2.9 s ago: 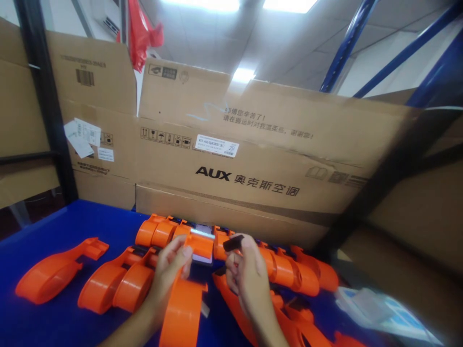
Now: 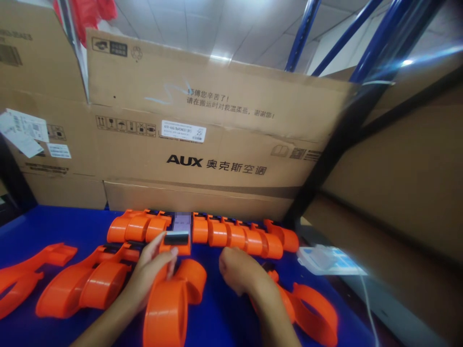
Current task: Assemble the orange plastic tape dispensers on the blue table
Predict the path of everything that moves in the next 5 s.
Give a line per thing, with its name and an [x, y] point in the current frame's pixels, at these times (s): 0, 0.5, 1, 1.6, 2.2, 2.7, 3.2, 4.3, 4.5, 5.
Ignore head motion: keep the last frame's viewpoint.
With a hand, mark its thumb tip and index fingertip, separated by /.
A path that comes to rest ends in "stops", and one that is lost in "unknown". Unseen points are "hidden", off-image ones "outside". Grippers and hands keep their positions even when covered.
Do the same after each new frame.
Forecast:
orange plastic tape dispenser: [168, 297] [167, 299] [169, 296] [172, 288] [174, 290] [174, 289] [174, 290] [170, 306] [173, 304] [166, 302]
small blue plastic side cap: hidden hidden hidden [210, 239] [204, 242] [193, 245] [191, 245] [186, 260] [186, 260] [178, 254]
left hand: [178, 246]/[177, 240] [178, 246]/[178, 238] [178, 246]/[178, 239] [178, 243]/[179, 237] [179, 244]/[180, 239] [177, 242]/[178, 234] [176, 243]/[178, 231] [193, 278]/[187, 236] [192, 279]/[187, 231] [179, 252]/[184, 233]
right hand: [233, 275]/[226, 279] [215, 271]/[209, 261] [208, 276]/[208, 263] [209, 240]/[210, 237] [200, 237]/[200, 241] [193, 245]/[193, 247] [192, 246]/[196, 255] [191, 248]/[182, 239] [191, 249]/[184, 240] [193, 239]/[188, 240]

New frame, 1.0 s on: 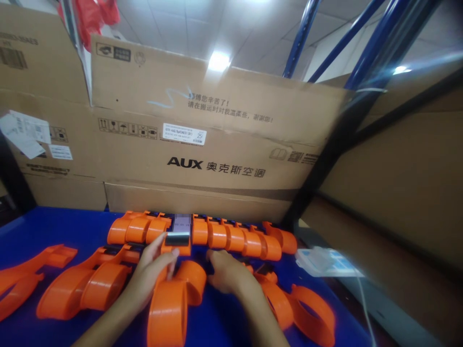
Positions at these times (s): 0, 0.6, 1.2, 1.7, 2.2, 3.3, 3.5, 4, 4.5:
orange plastic tape dispenser: [169, 297] [172, 289] [175, 291] [174, 290] [174, 291] [171, 306] [174, 304] [167, 303] [155, 267]
small blue plastic side cap: hidden [210, 240] [204, 243] [193, 246] [191, 246] [186, 261] [187, 261] [179, 255] [144, 226]
left hand: [179, 247]/[179, 241] [178, 244]/[179, 238] [180, 245]/[181, 240] [178, 243]/[178, 236] [177, 245]/[179, 232] [193, 279]/[188, 237] [193, 280]/[188, 233] [180, 253]/[185, 234] [145, 225]/[169, 223]
right hand: [208, 277]/[208, 265] [209, 241]/[210, 239] [200, 239]/[201, 242] [194, 246]/[193, 248] [193, 247]/[196, 256] [192, 248]/[183, 240] [191, 249]/[185, 241] [194, 240]/[188, 241] [188, 276]/[186, 268]

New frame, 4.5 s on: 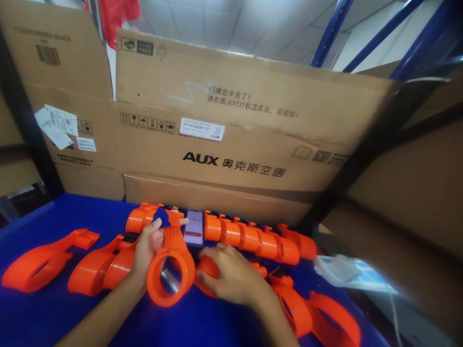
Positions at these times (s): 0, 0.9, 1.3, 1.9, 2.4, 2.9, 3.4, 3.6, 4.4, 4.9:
orange plastic tape dispenser: [171, 258] [168, 232] [170, 238] [183, 253] [197, 270] [206, 256] [202, 254] [200, 251] [201, 231] [205, 238]
small blue plastic side cap: [161, 218] [143, 202] [147, 205] [163, 218] [177, 230] [182, 238] [183, 244] [182, 251] hidden hidden
blue plastic guard cover: hidden hidden hidden [200, 231] [206, 233] [213, 236] [211, 238] [214, 246] [201, 244] [212, 222]
orange plastic tape dispenser: [208, 273] [205, 269] [218, 274] stops
left hand: [163, 218]/[184, 217] [140, 204]/[157, 197] [145, 206]/[160, 198] unknown
right hand: [203, 271]/[201, 263] [207, 250]/[204, 251] [153, 311]/[164, 317] [204, 243]/[207, 258] [215, 240]/[211, 231] [215, 242]/[213, 228] [214, 251]/[213, 223] [213, 260]/[215, 224] [207, 254]/[207, 229] [220, 244]/[225, 217]

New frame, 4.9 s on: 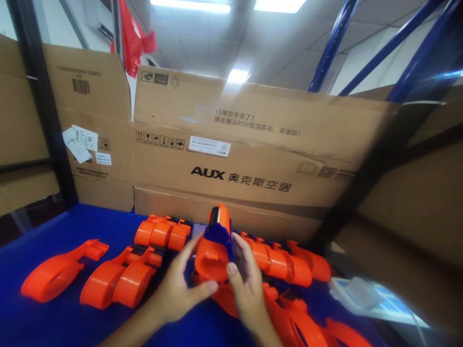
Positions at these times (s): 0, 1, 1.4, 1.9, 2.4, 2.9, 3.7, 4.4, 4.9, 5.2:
orange plastic tape dispenser: [214, 253] [141, 234] [122, 229] [127, 226] hidden hidden [122, 231] stops
orange plastic tape dispenser: [145, 231] [145, 231] [145, 231] [145, 231] [145, 231] [168, 247] [234, 295] [203, 270] [188, 258] [190, 263]
right hand: [228, 260]/[232, 232] [252, 245]/[234, 242] [251, 245]/[234, 244] [252, 246]/[237, 244] [251, 247]/[237, 251] [248, 249]/[234, 253] [247, 238]/[240, 246] [187, 319]/[183, 320] [195, 303]/[187, 299] [189, 303]/[180, 297]

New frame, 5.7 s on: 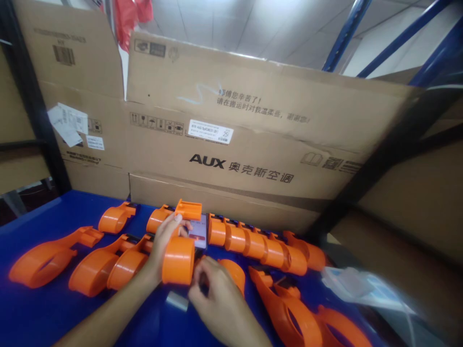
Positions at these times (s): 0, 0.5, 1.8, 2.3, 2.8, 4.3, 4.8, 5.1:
orange plastic tape dispenser: [180, 251] [194, 273] [194, 280] [192, 281] [198, 286] [201, 285] [164, 242] [172, 248]
silver metal blade: hidden [236, 231] [233, 234] [233, 232] [232, 234] [212, 228] [181, 200] [185, 203]
left hand: [181, 214]/[187, 224] [199, 229]/[198, 236] [202, 235]/[202, 244] [200, 233]/[200, 254] [204, 238]/[205, 244] [205, 238]/[207, 243] [175, 204]/[179, 220] unknown
right hand: [201, 282]/[196, 283] [240, 232]/[239, 226] [235, 232]/[233, 230] [234, 234]/[231, 233] [234, 235]/[228, 235] [223, 244]/[218, 229] [206, 269]/[195, 272] [156, 313]/[147, 292]

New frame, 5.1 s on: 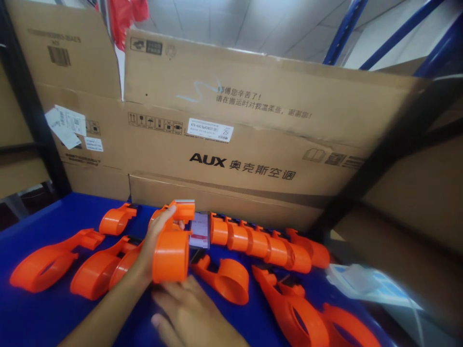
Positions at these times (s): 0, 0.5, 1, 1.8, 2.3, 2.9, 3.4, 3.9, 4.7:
orange plastic tape dispenser: [174, 249] [187, 259] [188, 275] [206, 292] [205, 297] [198, 297] [199, 297] [198, 298] [200, 292]
silver metal blade: [185, 203] [193, 209] [198, 213] [214, 232] [213, 238] [208, 234] [209, 234] [211, 235] [207, 232]
small black plastic plate: hidden hidden [227, 236] [216, 239] [212, 245] [208, 241] [208, 240] [210, 242] [206, 239]
right hand: [159, 315]/[150, 294] [168, 302]/[160, 278] [227, 246]/[229, 235] [225, 249]/[221, 236] [246, 241]/[238, 229] [243, 256]/[238, 258] [243, 262]/[237, 257] [228, 271]/[229, 262] [228, 245]/[221, 229]

